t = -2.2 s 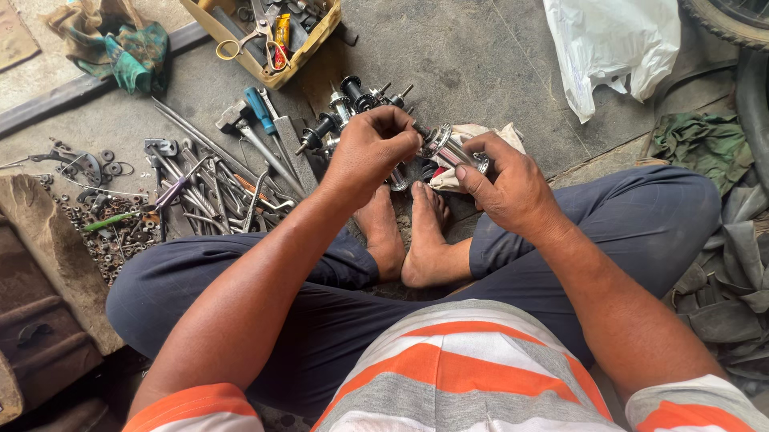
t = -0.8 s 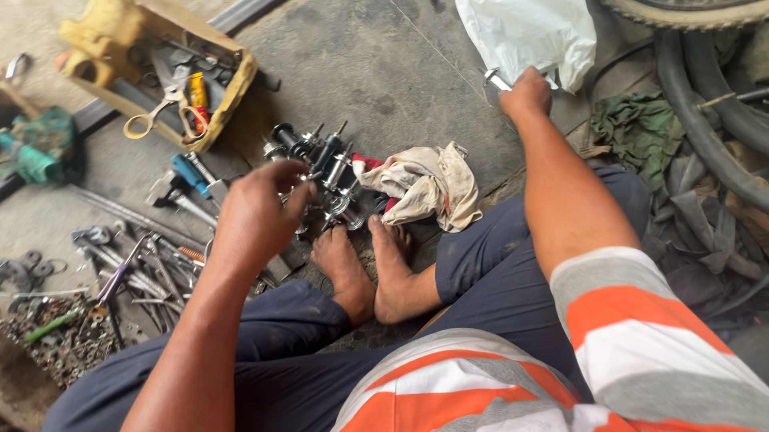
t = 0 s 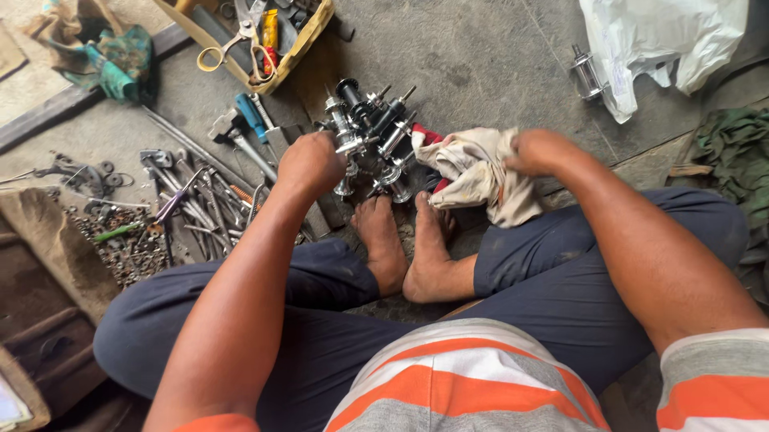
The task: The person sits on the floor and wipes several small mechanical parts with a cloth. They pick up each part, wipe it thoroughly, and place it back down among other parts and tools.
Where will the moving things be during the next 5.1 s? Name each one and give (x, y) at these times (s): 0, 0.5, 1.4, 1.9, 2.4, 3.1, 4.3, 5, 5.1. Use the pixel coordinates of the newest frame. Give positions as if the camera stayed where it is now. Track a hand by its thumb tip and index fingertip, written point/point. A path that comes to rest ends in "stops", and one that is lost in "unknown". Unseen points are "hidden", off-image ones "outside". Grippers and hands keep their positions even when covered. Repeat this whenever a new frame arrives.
black bicycle hub: (356, 103) (358, 87) (313, 111) (404, 226) (403, 259) (390, 229) (415, 252) (413, 248) (398, 259)
stained cream cloth with red trim: (478, 172) (504, 188) (546, 268) (517, 327) (457, 341) (535, 262) (455, 329) (454, 339) (437, 296)
left hand: (338, 155)/(331, 149) (375, 98)/(365, 72) (328, 111)/(307, 87) (413, 232)/(402, 197) (411, 262)/(418, 224) (400, 226)/(396, 201) (417, 247)/(426, 209) (412, 237)/(424, 198) (410, 265)/(425, 221)
right hand: (501, 165)/(516, 157) (535, 154)/(537, 148) (529, 176)/(515, 137) (466, 216)/(443, 182) (432, 257)/(411, 228) (537, 162)/(525, 133) (451, 260)/(436, 236) (446, 264)/(435, 238) (441, 278)/(429, 257)

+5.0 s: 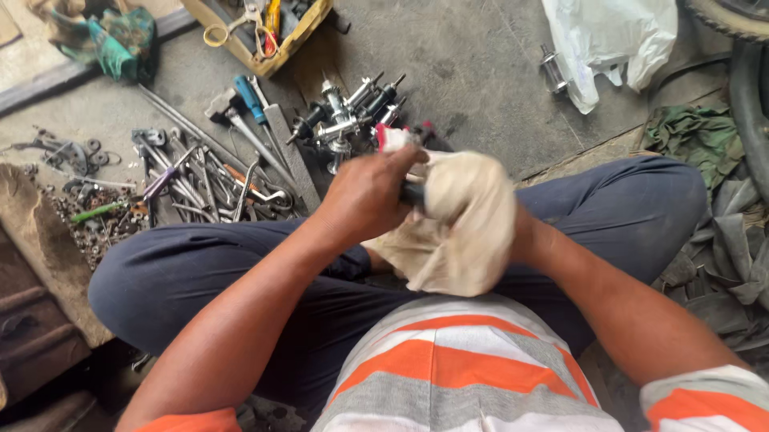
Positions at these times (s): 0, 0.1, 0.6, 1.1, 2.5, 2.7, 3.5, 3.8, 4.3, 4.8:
black bicycle hub: (410, 192) (394, 210) (435, 205) (425, 191) (413, 179) (409, 182) (402, 161) (367, 130) (380, 151) (397, 158)
stained cream cloth with red trim: (457, 221) (438, 205) (471, 239) (469, 222) (481, 177) (472, 181) (465, 197) (531, 138) (501, 153) (452, 171)
left hand: (404, 200)/(416, 162) (402, 230)/(416, 189) (414, 181)/(425, 158) (409, 181)/(412, 163) (399, 184)/(399, 160) (393, 187)/(395, 164) (378, 150)/(378, 139) (356, 145)/(351, 124) (386, 165)/(371, 148) (408, 190)/(409, 156)
right hand: (437, 223)/(426, 201) (431, 242)/(419, 225) (444, 229)/(434, 201) (443, 219)/(435, 194) (432, 197)/(434, 168) (432, 197)/(438, 170) (457, 183)/(436, 175) (505, 156)/(485, 116) (473, 166)/(472, 110) (421, 176)/(428, 131)

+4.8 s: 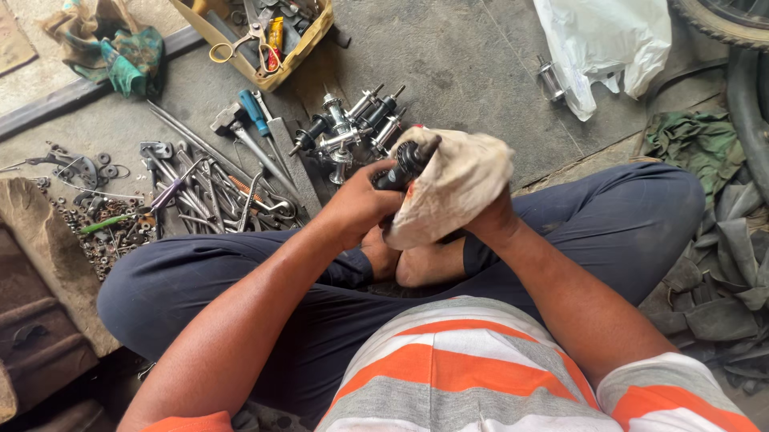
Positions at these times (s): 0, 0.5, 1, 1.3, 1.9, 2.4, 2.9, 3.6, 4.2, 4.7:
black bicycle hub: (396, 172) (399, 162) (405, 188) (408, 185) (388, 184) hidden hidden (346, 118) hidden hidden
stained cream cloth with red trim: (451, 184) (466, 181) (452, 171) (453, 169) (438, 164) (428, 154) (413, 197) (458, 117) (447, 161) (426, 143)
left hand: (408, 202)/(408, 169) (400, 185)/(391, 165) (414, 205)/(409, 196) (407, 203)/(395, 170) (409, 203)/(397, 173) (406, 205)/(397, 191) (389, 207)/(385, 198) (353, 143)/(330, 125) (418, 148)/(434, 107) (403, 161)/(380, 143)
right hand: (420, 189)/(426, 145) (447, 191)/(449, 161) (403, 205)/(420, 155) (424, 194)/(430, 165) (435, 205)/(431, 173) (415, 196)/(420, 186) (407, 200)/(414, 188) (489, 100)/(465, 102) (434, 145)/(436, 143) (430, 167)/(426, 138)

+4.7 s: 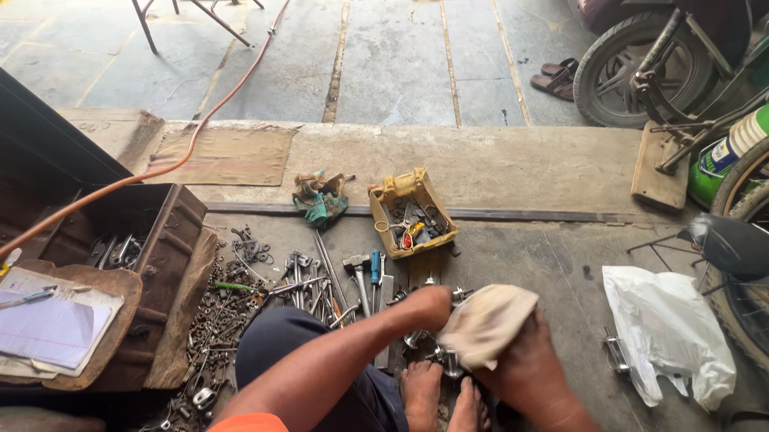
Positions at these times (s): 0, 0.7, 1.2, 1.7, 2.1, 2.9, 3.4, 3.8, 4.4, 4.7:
black bicycle hub: hidden hidden hidden hidden hidden (468, 301) (469, 296) (470, 292) (471, 286) (467, 280)
stained cream cloth with red trim: (487, 323) (488, 305) (473, 325) (487, 349) (473, 311) (477, 310) (471, 299) (480, 311) (483, 309) (475, 286)
left hand: (461, 333)/(446, 313) (462, 330)/(463, 319) (453, 320)/(452, 309) (464, 297)/(467, 292) (452, 294)/(451, 290) (457, 309)/(457, 297) (472, 327)/(472, 309) (462, 289)/(465, 283) (461, 289)/(465, 274) (457, 297)/(459, 293)
right hand: (485, 342)/(488, 319) (485, 329)/(484, 318) (477, 328)/(486, 323) (474, 334)/(471, 331) (470, 324)/(475, 323) (480, 306)/(488, 296) (469, 323)/(477, 303) (477, 302)/(481, 304) (488, 296)/(498, 291) (477, 302)/(489, 295)

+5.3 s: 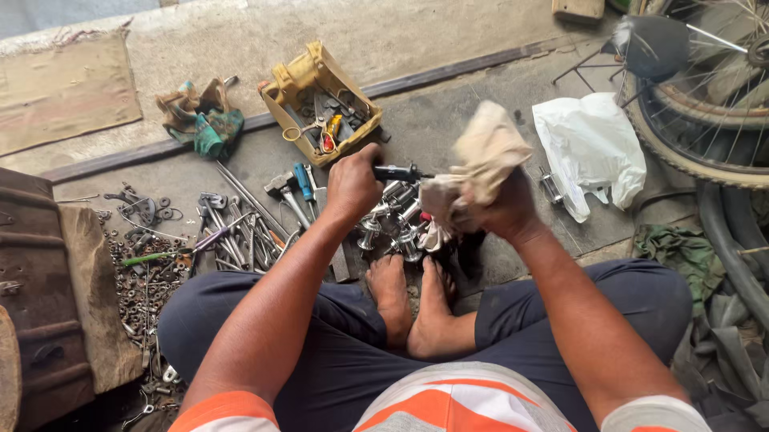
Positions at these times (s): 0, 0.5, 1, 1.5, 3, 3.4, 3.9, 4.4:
black bicycle hub: (393, 174) (400, 184) (407, 196) (425, 197) (405, 174) (400, 187) (414, 201) (406, 185)
stained cream cloth with red trim: (481, 162) (407, 208) (435, 212) (453, 209) (480, 168) (431, 188) (429, 214) (466, 174)
left hand: (376, 177)/(379, 166) (412, 198)/(407, 182) (410, 180)/(412, 164) (411, 189)/(416, 175) (392, 188)/(388, 170) (402, 200)/(399, 176) (397, 191)/(398, 182) (393, 193)/(393, 179)
right hand: (459, 185)/(460, 164) (418, 236)/(416, 212) (441, 206)/(435, 187) (456, 185)/(434, 178) (490, 146)/(490, 142) (441, 197)/(445, 167) (445, 198)/(444, 204) (500, 171)/(493, 155)

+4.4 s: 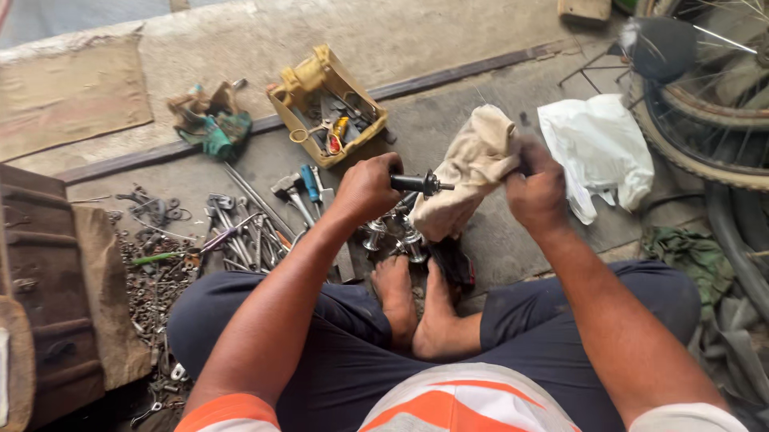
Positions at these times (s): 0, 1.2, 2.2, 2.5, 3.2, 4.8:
black bicycle hub: (408, 182) (414, 193) (417, 199) (424, 189) (424, 199) (401, 171)
stained cream cloth with red trim: (469, 172) (419, 224) (425, 224) (433, 219) (433, 227) (438, 207)
left hand: (396, 191)/(395, 177) (400, 188)/(402, 179) (403, 193)/(405, 185) (411, 192)/(417, 166) (406, 186)/(406, 181) (393, 156)/(390, 149)
right hand: (503, 168)/(496, 152) (450, 206)/(451, 198) (437, 221)/(444, 210) (455, 209)/(455, 192) (452, 205)/(454, 198) (483, 193)/(473, 182)

